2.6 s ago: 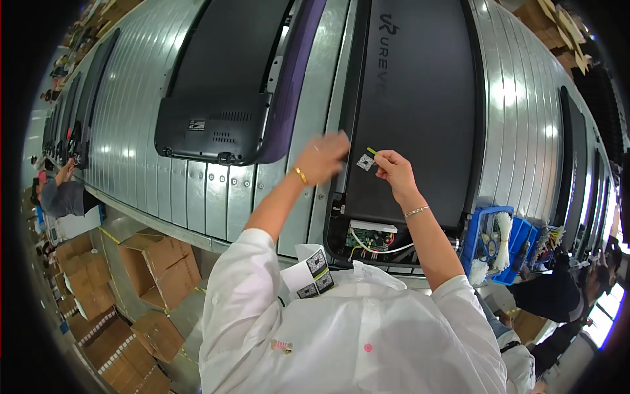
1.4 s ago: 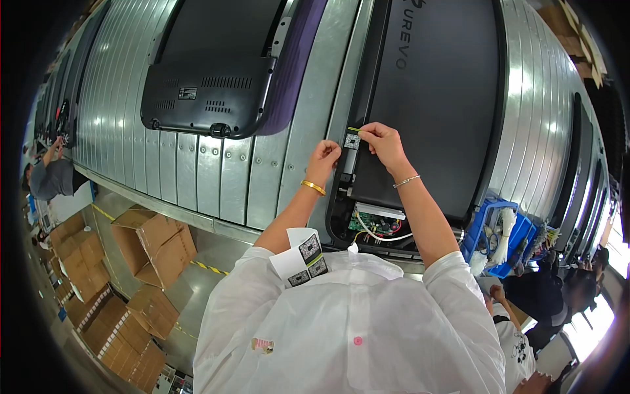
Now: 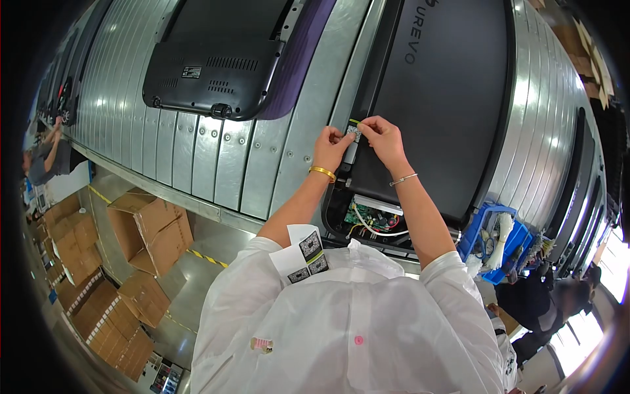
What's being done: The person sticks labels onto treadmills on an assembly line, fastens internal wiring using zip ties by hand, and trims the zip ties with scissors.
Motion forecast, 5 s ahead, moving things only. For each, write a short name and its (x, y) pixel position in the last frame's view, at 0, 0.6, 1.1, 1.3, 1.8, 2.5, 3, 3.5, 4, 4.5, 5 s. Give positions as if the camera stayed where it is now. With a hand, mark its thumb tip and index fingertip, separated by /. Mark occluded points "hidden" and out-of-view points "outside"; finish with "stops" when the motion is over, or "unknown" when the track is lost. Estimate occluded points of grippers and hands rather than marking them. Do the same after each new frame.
white zip tie: hidden hidden hidden hidden hidden hidden hidden (483, 274) (415, 317) (407, 296) (399, 276)
left hand: (352, 136)/(341, 137) (352, 137)/(342, 137) (358, 143)/(369, 123) (363, 154)/(370, 135) (335, 224)/(330, 209) (334, 268)/(331, 262) (345, 277)/(344, 268) (116, 324)/(108, 321) (402, 304)/(400, 290) (372, 289)/(370, 284) (362, 231)/(363, 225)
right hand: (361, 128)/(362, 127) (362, 126)/(367, 123) (405, 174)/(405, 175) (420, 239)/(420, 239) (503, 263)/(502, 262) (515, 228)/(514, 228) (539, 246)/(540, 241) (508, 269)/(508, 264) (430, 312)/(432, 312) (384, 293)/(384, 288) (409, 299)/(409, 297)

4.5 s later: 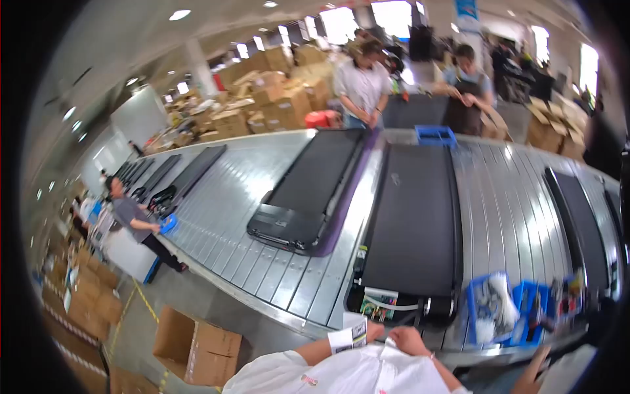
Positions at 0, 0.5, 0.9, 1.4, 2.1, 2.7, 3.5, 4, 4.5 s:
white zip tie: (405, 325) (400, 322) (418, 325) (414, 318) (411, 316) stops
left hand: (380, 337)/(378, 335) (367, 292)/(369, 291) (403, 312)/(408, 310) (405, 318)/(410, 320) (411, 317)/(408, 315) (410, 316)/(407, 315) (408, 318)/(406, 317) (406, 319)/(409, 319) (406, 314)/(407, 314)
right hand: (390, 338)/(391, 337) (414, 340)/(415, 341) (427, 339)/(427, 342) (416, 320)/(416, 324) (411, 321)/(413, 322) (415, 321)/(416, 321) (413, 321)/(415, 320) (413, 318)/(413, 317) (417, 318)/(416, 317)

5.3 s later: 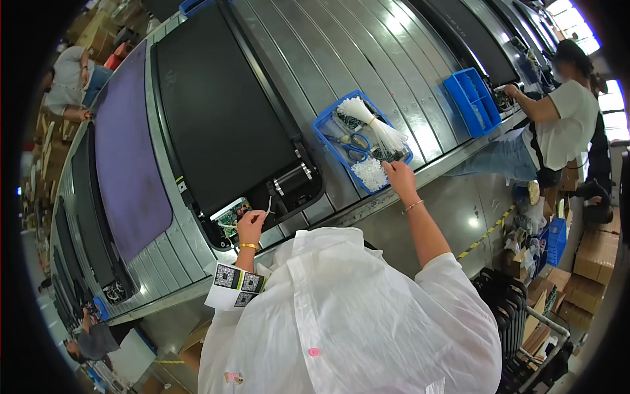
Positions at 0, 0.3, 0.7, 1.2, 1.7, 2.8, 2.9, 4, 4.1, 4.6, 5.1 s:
white zip tie: hidden (387, 161) (293, 237) (241, 254) (254, 239) hidden hidden hidden (230, 223) (231, 224) (235, 225)
left hand: (262, 214)/(262, 213) (266, 223)/(265, 221) (291, 243)/(292, 239) (229, 250)/(230, 248) (241, 230)/(246, 218) (241, 229)/(238, 221) (241, 227)/(239, 220) (220, 219)/(222, 216) (221, 219)/(222, 215) (224, 223)/(223, 222) (229, 233)/(228, 231)
right hand: (387, 165)/(389, 168) (392, 160)/(394, 161) (298, 234)/(295, 233) (245, 249)/(249, 246) (263, 250)/(265, 250) (241, 231)/(246, 226) (242, 227)/(246, 225) (231, 230)/(230, 223) (230, 228)/(231, 223) (240, 228)/(243, 227) (239, 231)/(242, 229)

